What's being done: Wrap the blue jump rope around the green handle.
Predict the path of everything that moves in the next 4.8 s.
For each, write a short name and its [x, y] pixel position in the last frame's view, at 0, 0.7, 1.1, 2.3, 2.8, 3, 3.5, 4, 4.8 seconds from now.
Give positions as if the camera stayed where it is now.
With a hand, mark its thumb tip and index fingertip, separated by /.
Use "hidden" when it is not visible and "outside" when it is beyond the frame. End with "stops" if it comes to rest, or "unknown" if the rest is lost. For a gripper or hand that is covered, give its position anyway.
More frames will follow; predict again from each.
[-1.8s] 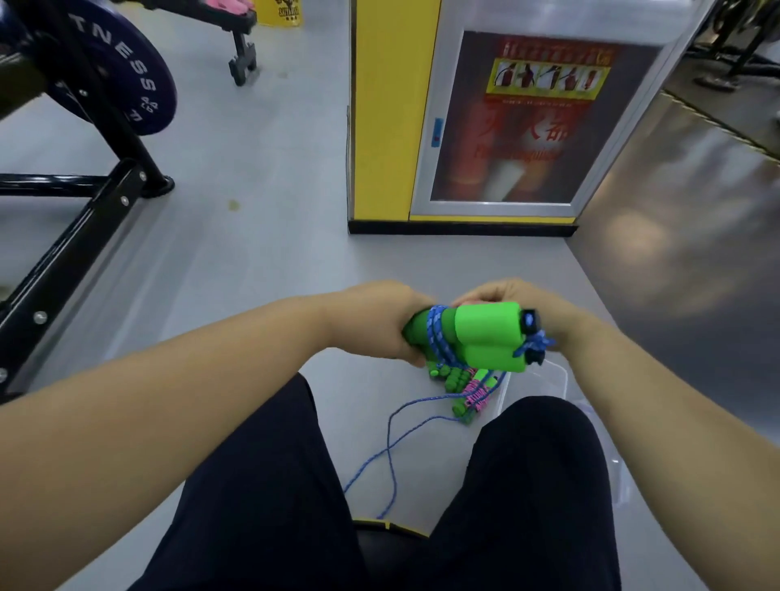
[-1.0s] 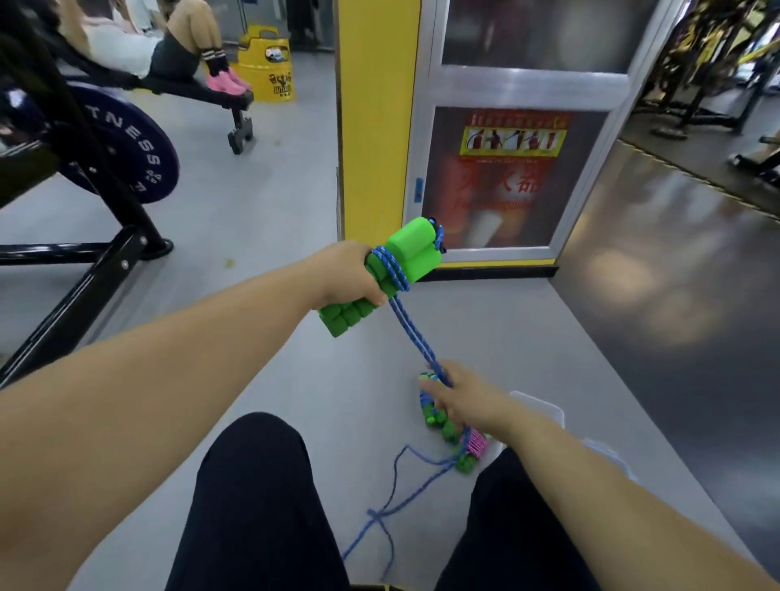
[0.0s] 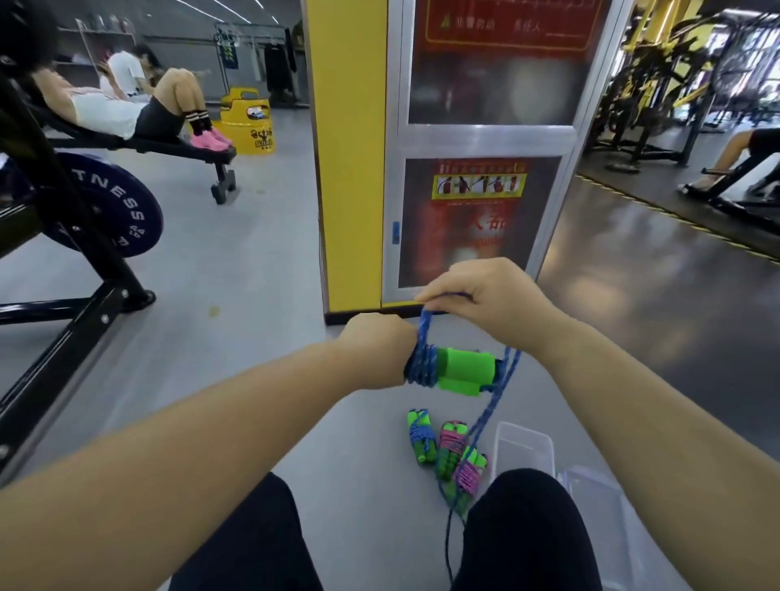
blue jump rope with green handles: [423, 364] [413, 395] [389, 361] [416, 381] [360, 344] [361, 381] [444, 416] [408, 354] [351, 350]
left hand: [409, 361]/[399, 351] [398, 357]/[478, 346] [386, 386]/[386, 364] [405, 431]/[408, 413] [336, 370]/[340, 352] [316, 379]/[334, 370] [423, 425]/[439, 385] [397, 390]/[401, 365] [351, 387]/[352, 359]
right hand: [425, 298]/[415, 295] [441, 363]/[454, 382] [421, 430]/[405, 424] [416, 381]/[404, 387] [420, 427]/[421, 446] [410, 421]/[426, 444] [489, 404]/[482, 425] [422, 452]/[413, 447] [471, 432]/[476, 456]

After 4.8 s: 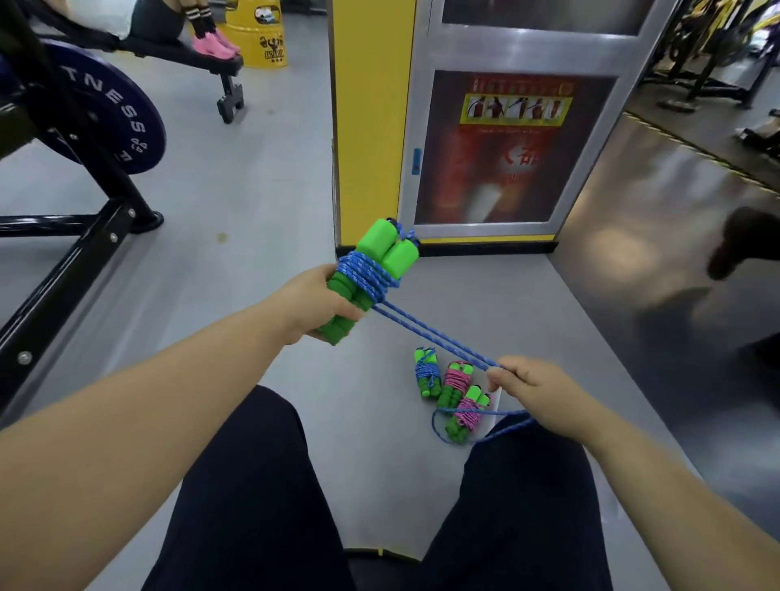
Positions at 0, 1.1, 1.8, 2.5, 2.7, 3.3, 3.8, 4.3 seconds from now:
blue jump rope with green handles: [364, 277] [406, 368] [358, 302] [431, 340] [394, 298] [448, 386] [438, 338] [420, 331]
left hand: [362, 316]/[364, 287] [378, 382]/[426, 353] [342, 330]/[342, 310] [423, 377]/[431, 320] [394, 338]/[395, 311] [421, 379]/[434, 366] [445, 387]/[438, 335] [433, 362]/[439, 350]
right hand: [487, 371]/[489, 395] [501, 368]/[493, 346] [426, 394]/[439, 419] [462, 380]/[466, 394] [443, 385]/[437, 371] [432, 333]/[435, 341] [446, 365]/[449, 386] [449, 362]/[451, 361]

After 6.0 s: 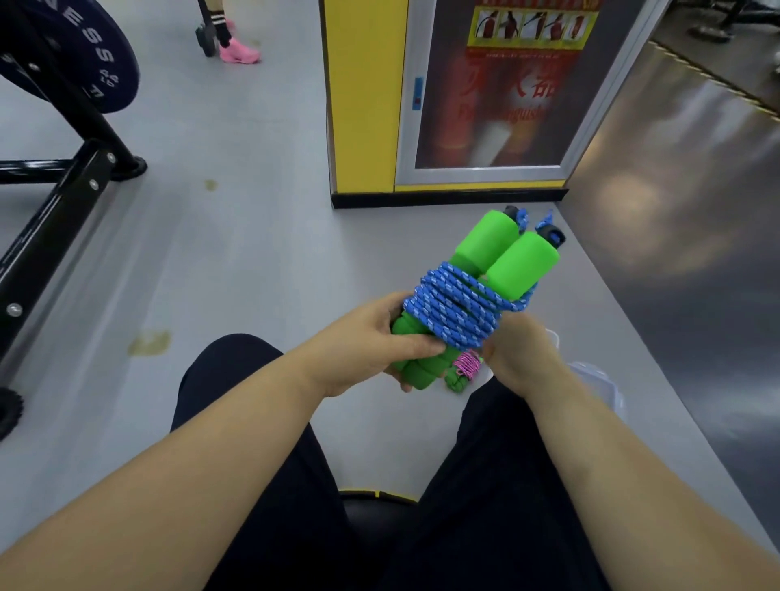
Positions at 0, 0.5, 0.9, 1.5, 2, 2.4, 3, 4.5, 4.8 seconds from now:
blue jump rope with green handles: [456, 305] [431, 289] [425, 294] [418, 306] [424, 305] [424, 312] [437, 296] stops
left hand: [441, 347]/[453, 312] [428, 320]/[445, 320] [423, 324]/[436, 319] [424, 332]/[422, 322] [428, 335]/[423, 317] [430, 334]/[424, 328] [450, 298]/[455, 315] [449, 299]/[449, 313] [438, 290]/[445, 317]
right hand: [433, 313]/[430, 300] [442, 321]/[440, 337] [437, 349]/[430, 344] [436, 352]/[425, 340] [428, 338]/[430, 317] [434, 335]/[442, 335] [455, 311]/[456, 313] [471, 297]/[472, 311] [464, 299]/[467, 301]

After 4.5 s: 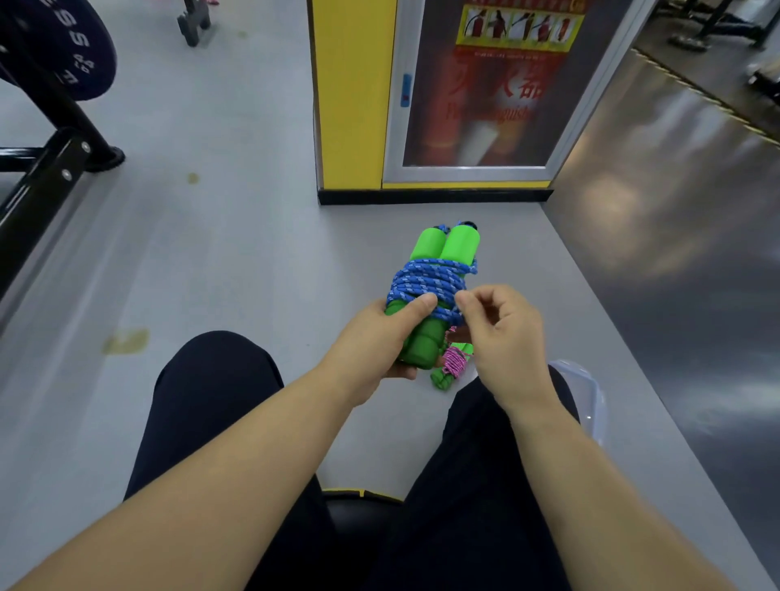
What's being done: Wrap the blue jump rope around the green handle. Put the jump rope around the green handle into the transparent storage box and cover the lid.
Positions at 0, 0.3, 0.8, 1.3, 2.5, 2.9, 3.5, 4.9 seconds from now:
blue jump rope with green handles: [428, 290] [423, 291] [428, 291] [443, 310] [451, 322] [465, 333] [440, 285] [347, 324]
transparent storage box: [521, 343] [521, 343] [521, 343] [521, 343] [521, 343] [508, 354] [477, 308] [358, 316]
left hand: [435, 294]/[435, 308] [424, 285]/[431, 313] [446, 330]/[437, 313] [458, 357]/[440, 331] [457, 345]/[451, 344] [468, 353]/[464, 352] [445, 297]/[430, 299] [333, 330]/[331, 327]
right hand: [458, 292]/[459, 306] [450, 294]/[454, 297] [449, 312]/[455, 320] [442, 279]/[430, 277] [499, 364]/[505, 360] [517, 390]/[535, 388] [499, 347]/[503, 339] [355, 342]/[356, 327]

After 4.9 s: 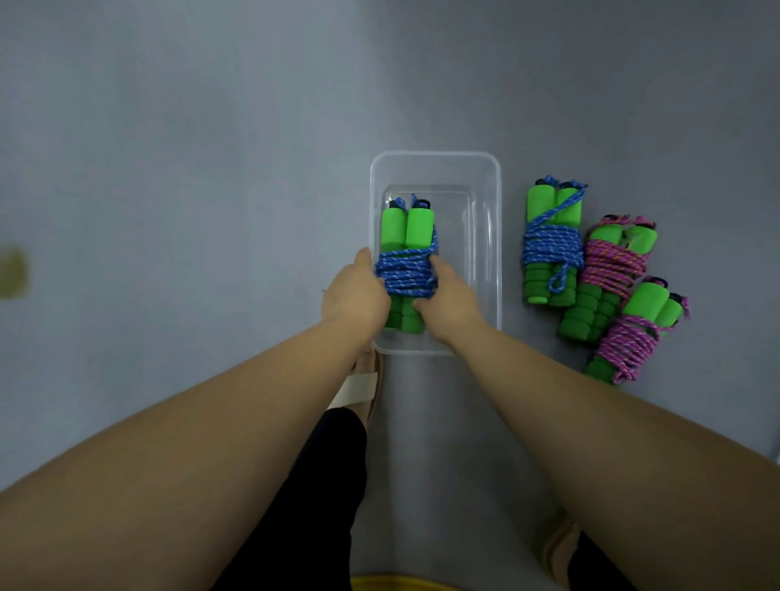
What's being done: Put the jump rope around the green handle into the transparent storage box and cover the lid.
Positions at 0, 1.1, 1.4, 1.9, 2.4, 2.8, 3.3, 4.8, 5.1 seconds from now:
blue jump rope with green handles: [406, 269] [408, 287] [407, 289] [408, 301] stops
blue jump rope with green handles: [552, 244] [543, 238] [558, 209] [472, 242] [458, 247] [457, 250] [457, 249] [464, 248] [464, 248]
pink-and-orange jump rope with green handles: [608, 273] [608, 273] [608, 273] [608, 273] [608, 273] [608, 273] [608, 273] [611, 255] [494, 190]
pink-and-white jump rope with green handles: [631, 341] [631, 341] [631, 341] [631, 341] [631, 341] [631, 341] [631, 341] [642, 324] [560, 260]
left hand: [374, 276]/[369, 261] [420, 302]/[429, 266] [420, 296]/[424, 274] [464, 261]/[463, 206] [452, 273]/[436, 269] [433, 294]/[431, 242] [424, 298]/[427, 247] [612, 289]/[590, 287] [503, 237]/[481, 234]
right hand: [422, 296]/[424, 255] [505, 265]/[579, 224] [521, 242]/[595, 188] [490, 236]/[474, 224] [454, 265]/[458, 233] [456, 303]/[464, 249] [441, 306]/[435, 248] [630, 308]/[632, 308] [519, 245]/[532, 234]

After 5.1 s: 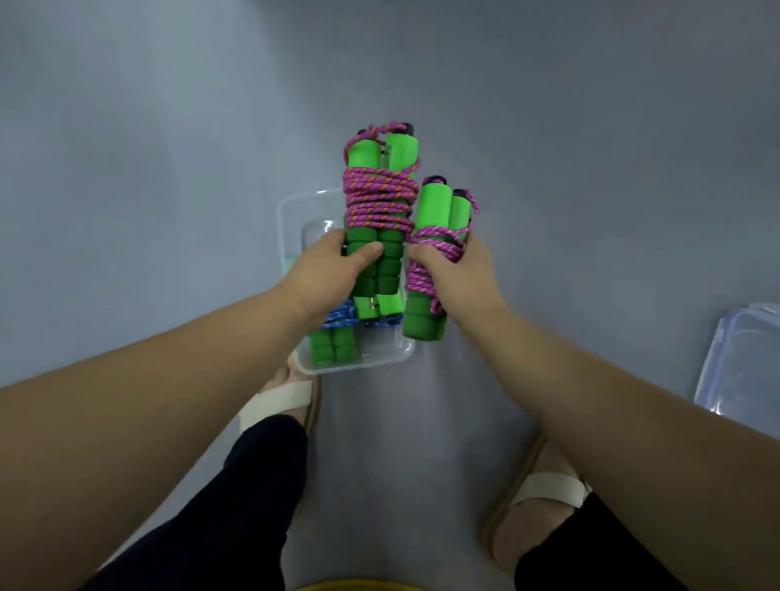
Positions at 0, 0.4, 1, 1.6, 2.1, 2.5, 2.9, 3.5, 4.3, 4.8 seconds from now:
pink-and-orange jump rope with green handles: [379, 205] [262, 243] [294, 253] [295, 252] [329, 266] [308, 239] [316, 285] [314, 290] [317, 280] [316, 264]
pink-and-white jump rope with green handles: [434, 257] [333, 298] [341, 294] [358, 297] [340, 298] [340, 298] [340, 298] [340, 298] [353, 295] [352, 297]
left hand: [383, 243]/[374, 243] [290, 267]/[293, 275] [313, 279]/[313, 284] [313, 277]/[311, 279] [334, 310]/[343, 284] [320, 279]/[317, 250] [315, 284]/[321, 268] [339, 331]/[323, 296] [344, 339]/[338, 255] [345, 317]/[332, 239]
right hand: [398, 248]/[423, 239] [333, 301]/[384, 235] [352, 302]/[386, 228] [347, 297]/[351, 237] [337, 196]/[335, 216] [303, 219]/[314, 192] [343, 343]/[318, 313] [336, 319]/[332, 272] [372, 312]/[373, 263] [371, 311]/[376, 268]

